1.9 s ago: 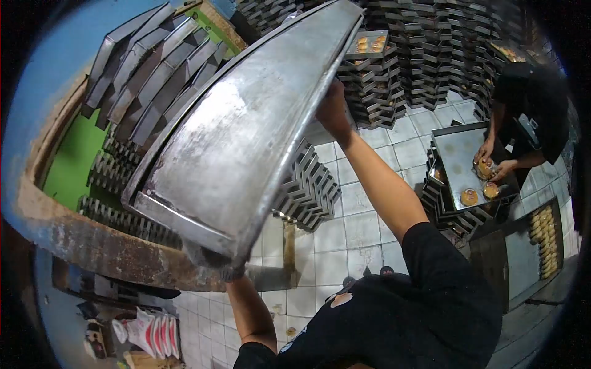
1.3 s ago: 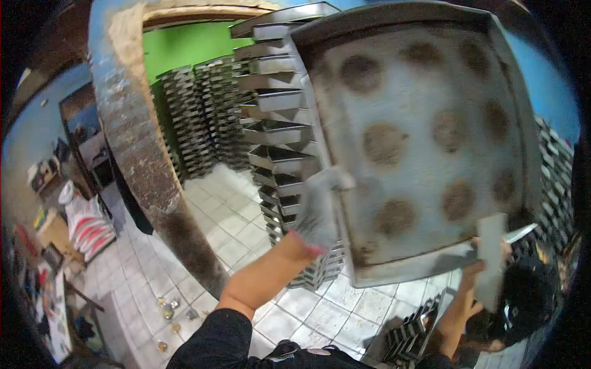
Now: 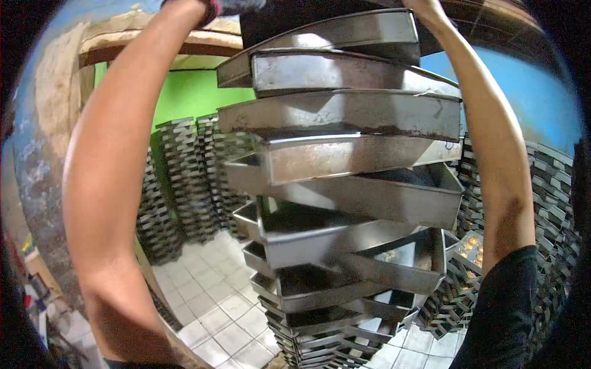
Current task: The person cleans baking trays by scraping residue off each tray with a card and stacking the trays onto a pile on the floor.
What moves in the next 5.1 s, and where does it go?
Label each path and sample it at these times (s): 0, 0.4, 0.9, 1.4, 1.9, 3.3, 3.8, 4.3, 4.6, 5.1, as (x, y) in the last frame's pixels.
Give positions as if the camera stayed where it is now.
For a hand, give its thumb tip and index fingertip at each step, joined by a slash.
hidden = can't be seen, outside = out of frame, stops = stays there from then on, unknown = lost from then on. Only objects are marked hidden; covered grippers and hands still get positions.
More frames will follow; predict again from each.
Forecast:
flat pale scraper card: hidden (357, 2) (416, 87) (442, 155) (451, 197) (369, 186) (313, 166) (280, 167) (302, 176) (278, 170)
tall crisscrossed stack of metal trays: (342, 208) (342, 208) (342, 208) (342, 208) (386, 263) (309, 238) (256, 216) (224, 189) (223, 190) (218, 198)
left hand: outside (252, 27)/outside (209, 152)/(178, 103) (353, 352)/(335, 344) (353, 358)/(344, 355) (291, 336)/(286, 333) (244, 298)/(242, 299) (220, 278)/(219, 276) (220, 269)/(216, 266) (209, 264)/(207, 262)
right hand: outside (369, 1)/(367, 6) (509, 70)/(497, 50) (477, 204)/(472, 182) (459, 207)/(440, 197) (366, 188)/(362, 180) (308, 170)/(305, 169) (272, 174)/(272, 170) (289, 186)/(292, 180) (264, 180)/(266, 173)

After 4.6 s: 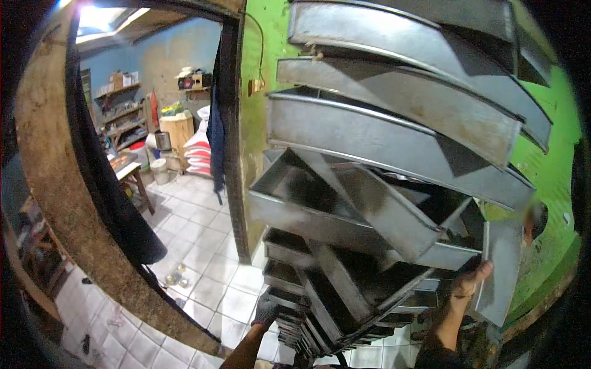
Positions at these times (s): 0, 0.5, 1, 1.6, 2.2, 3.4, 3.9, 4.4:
flat pale scraper card: (499, 269) (482, 237) (434, 157) (419, 132) (430, 128) (427, 121) (423, 120) (433, 81)
tall crisscrossed stack of metal trays: (379, 203) (367, 206) (375, 167) (386, 142) (393, 131) (394, 127) (392, 137) (398, 116)
left hand: (278, 299)/(281, 288) (289, 268)/(292, 263) (314, 216)/(317, 217) (341, 183)/(342, 184) (357, 172)/(358, 176) (357, 173)/(355, 172) (362, 162)/(359, 162) (394, 71)/(393, 65)
right hand: (473, 268)/(483, 260) (452, 233)/(462, 225) (423, 151)/(428, 152) (414, 130)/(416, 127) (425, 126)/(426, 125) (424, 120)/(425, 121) (420, 119)/(421, 119) (427, 81)/(429, 78)

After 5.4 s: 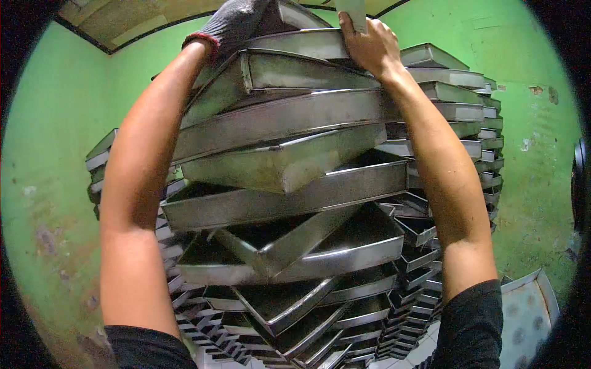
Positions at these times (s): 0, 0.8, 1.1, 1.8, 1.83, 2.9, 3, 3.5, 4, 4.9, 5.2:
flat pale scraper card: (351, 13) (410, 3) outside hidden hidden hidden hidden hidden hidden hidden hidden
metal baking tray with dark spots: (291, 17) (233, 13) hidden hidden hidden hidden hidden hidden hidden hidden hidden
left hand: outside (174, 42)/(180, 29) outside unknown
right hand: (339, 14)/(352, 26) (376, 11)/(376, 9) (361, 186)/(344, 117) unknown

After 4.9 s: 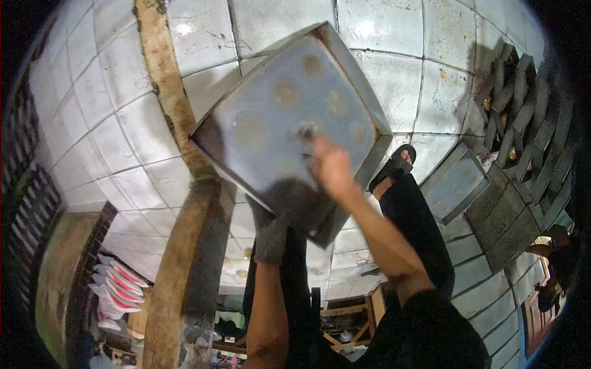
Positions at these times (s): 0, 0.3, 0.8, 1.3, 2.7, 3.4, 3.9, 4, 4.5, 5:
flat pale scraper card: (309, 149) (303, 132) (299, 147) (350, 116) outside (354, 123) (444, 225) (454, 215) (479, 259) (472, 339)
metal baking tray with faint spots: (291, 129) (287, 133) (290, 131) (299, 138) (219, 7) (222, 2) stops
left hand: (292, 208)/(265, 185) (283, 209)/(264, 190) (285, 204)/(263, 188) (294, 208)/(277, 194) (113, 83)/(96, 69) (165, 63)/(165, 62) (428, 188)/(425, 169) (455, 195)/(450, 177) unknown
right hand: (322, 155)/(316, 141) (311, 141)/(304, 131) (315, 159)/(307, 149) (351, 130)/(356, 125) unknown

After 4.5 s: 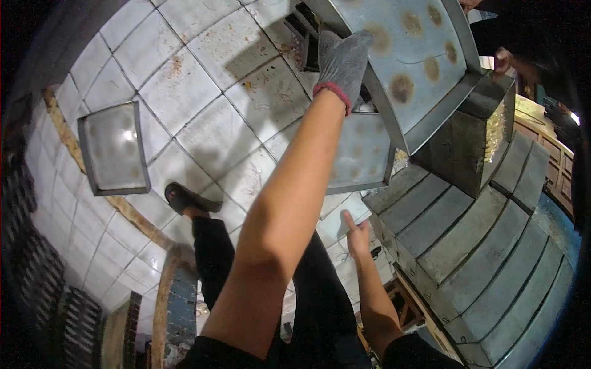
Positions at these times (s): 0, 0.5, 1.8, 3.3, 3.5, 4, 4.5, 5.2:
flat pale scraper card: (343, 218) (219, 301) (188, 133) hidden (108, 152) (136, 180) (159, 201) (310, 220)
metal baking tray with brown spots: (411, 55) (145, 171) (172, 172) (110, 163) (84, 204) (90, 169) (103, 163) (108, 153)
left hand: (371, 32)/(342, 27) (155, 247)/(149, 236) (169, 217)/(167, 213) (106, 251)/(89, 237) (95, 247)/(94, 241) (111, 192)/(111, 192) (127, 187)/(129, 184) (291, 178)/(284, 173)
right hand: (344, 213)/(345, 208) (219, 305)/(212, 297) (195, 147)/(196, 144) (132, 120)/(134, 110) (104, 157)/(108, 148) (131, 181)/(136, 169) (155, 201)/(160, 191) (310, 213)/(314, 209)

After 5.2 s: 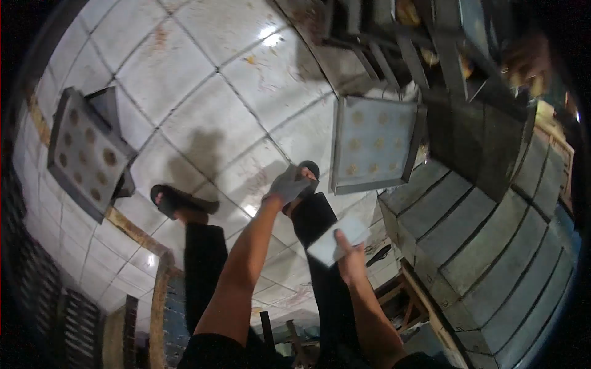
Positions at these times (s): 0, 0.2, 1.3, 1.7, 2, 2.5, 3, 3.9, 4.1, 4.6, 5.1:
flat pale scraper card: (337, 241) (374, 227) (149, 228) (130, 204) (190, 99) (232, 139) (188, 158) (81, 221) (100, 236) (176, 271) (377, 261)
metal baking tray with faint spots: (375, 144) (376, 144) (153, 179) (159, 170) (157, 171) (163, 175) (202, 176) (57, 180) (79, 165) (73, 162) (73, 162)
metal baking tray with pale yellow spots: (471, 19) (471, 19) (471, 19) (471, 19) (471, 19) (471, 19) (471, 19) (471, 19) (471, 19) (471, 19) (487, 33)
left hand: (309, 180)/(298, 173) (346, 154)/(336, 147) (158, 241)/(142, 224) (158, 233)/(148, 221) (161, 232)/(149, 223) (160, 235)/(151, 223) (185, 301)/(148, 285) (59, 229)/(55, 224) (79, 219)/(77, 214) (74, 200)/(71, 194) (466, 6)/(435, 3)
right hand: (338, 233)/(342, 225) (382, 221)/(381, 216) (170, 227)/(161, 215) (145, 196)/(142, 192) (192, 116)/(192, 115) (235, 152)/(238, 146) (201, 212)/(203, 201) (79, 225)/(84, 217) (99, 241)/(104, 236) (169, 278)/(174, 268) (361, 269)/(360, 261)

